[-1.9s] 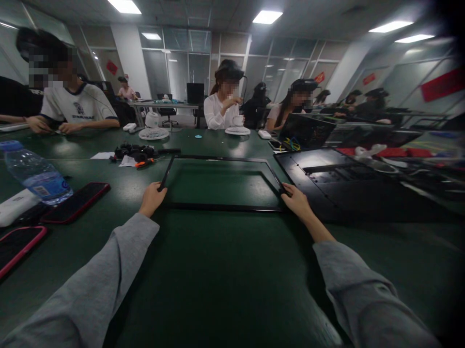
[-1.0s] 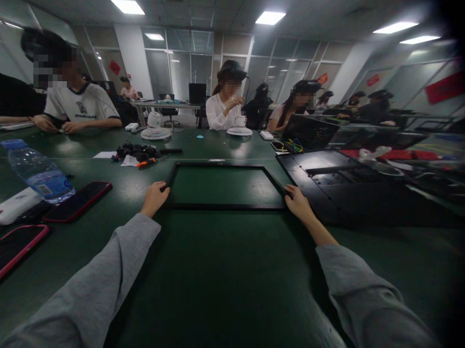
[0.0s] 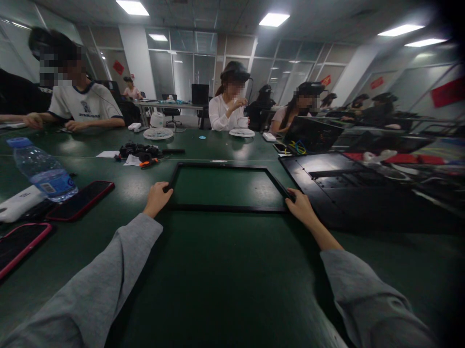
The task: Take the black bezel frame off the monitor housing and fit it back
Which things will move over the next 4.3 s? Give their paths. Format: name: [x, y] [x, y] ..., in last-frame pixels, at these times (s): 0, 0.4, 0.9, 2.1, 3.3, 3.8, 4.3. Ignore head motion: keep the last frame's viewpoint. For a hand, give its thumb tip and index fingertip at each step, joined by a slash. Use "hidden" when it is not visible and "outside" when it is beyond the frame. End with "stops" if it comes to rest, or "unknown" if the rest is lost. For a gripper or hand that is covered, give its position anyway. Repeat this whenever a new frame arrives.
black rectangular bezel frame: [227, 185] [226, 184] [226, 184] [227, 184] [227, 185] [228, 179] [237, 155]
black plastic monitor housing: [352, 188] [352, 188] [352, 188] [352, 188] [352, 188] [333, 187] [312, 186]
right hand: [286, 199]/[284, 189] [289, 200]/[287, 189] [289, 199]/[287, 189] [288, 199]/[286, 188] [382, 222]/[448, 229] unknown

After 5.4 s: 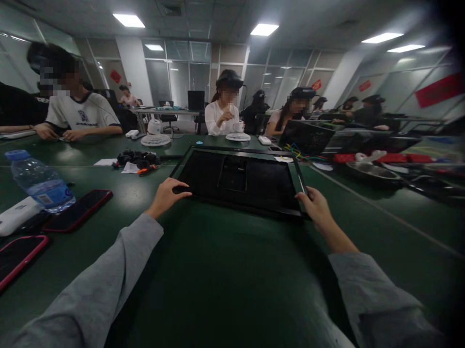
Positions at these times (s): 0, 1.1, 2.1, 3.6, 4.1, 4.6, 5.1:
black rectangular bezel frame: [238, 176] [229, 181] [222, 179] stops
black plastic monitor housing: [236, 181] [228, 182] [222, 181] stops
left hand: [191, 194]/[188, 188] [192, 207]/[184, 203] [165, 193]/[161, 188] [189, 202]/[189, 189] [190, 204]/[189, 191] [190, 204]/[190, 195] [187, 201]/[189, 194]
right hand: [298, 192]/[299, 188] [290, 192]/[293, 189] [283, 198]/[283, 187] [271, 195]/[283, 178] [255, 201]/[262, 183] [256, 201]/[258, 191] [264, 196]/[275, 179]

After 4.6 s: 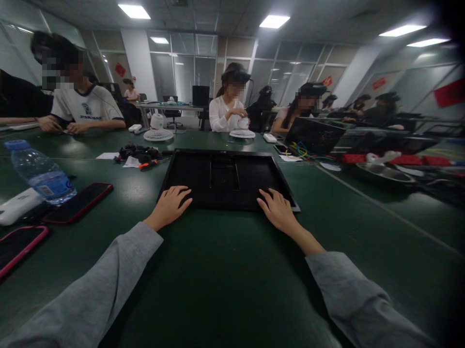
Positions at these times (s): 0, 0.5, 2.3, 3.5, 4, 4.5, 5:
black rectangular bezel frame: [226, 177] [226, 177] [354, 184] [278, 150] [228, 170] [225, 184] [223, 186]
black plastic monitor housing: [226, 178] [226, 178] [353, 186] [357, 192] stops
left hand: [191, 200]/[192, 191] [188, 197]/[190, 190] [161, 187]/[156, 181] [162, 184]/[154, 177] [164, 183]/[162, 178] unknown
right hand: [259, 200]/[261, 189] [268, 194]/[280, 178] [363, 215]/[403, 200] [326, 187]/[360, 171] unknown

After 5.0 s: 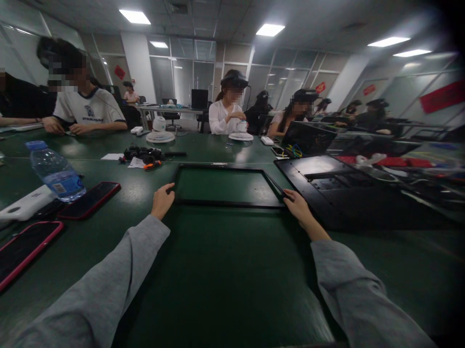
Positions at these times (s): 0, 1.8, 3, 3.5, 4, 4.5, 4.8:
black rectangular bezel frame: [225, 185] [232, 148] [228, 171] [227, 176] stops
black plastic monitor housing: [344, 189] hidden [227, 175] stops
left hand: [172, 192]/[174, 184] [182, 188]/[177, 187] [190, 200]/[186, 195] [183, 190]/[182, 185] [169, 188]/[168, 184] stops

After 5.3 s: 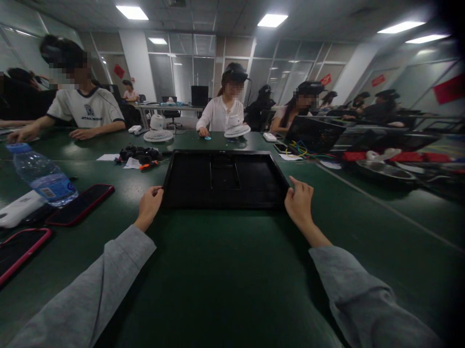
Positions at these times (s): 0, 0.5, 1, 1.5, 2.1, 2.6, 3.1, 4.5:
right hand: [290, 189]/[288, 177] [263, 194]/[266, 178] [258, 196]/[255, 181] [255, 197]/[249, 189] stops

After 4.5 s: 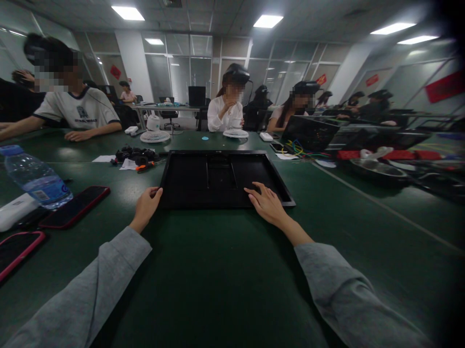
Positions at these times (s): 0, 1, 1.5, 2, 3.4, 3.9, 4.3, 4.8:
right hand: [251, 196]/[245, 189] [282, 190]/[288, 182] [284, 200]/[282, 188] [279, 192]/[281, 182] [242, 202]/[247, 179] [233, 213]/[237, 190] [239, 208]/[240, 190] [246, 208]/[246, 192]

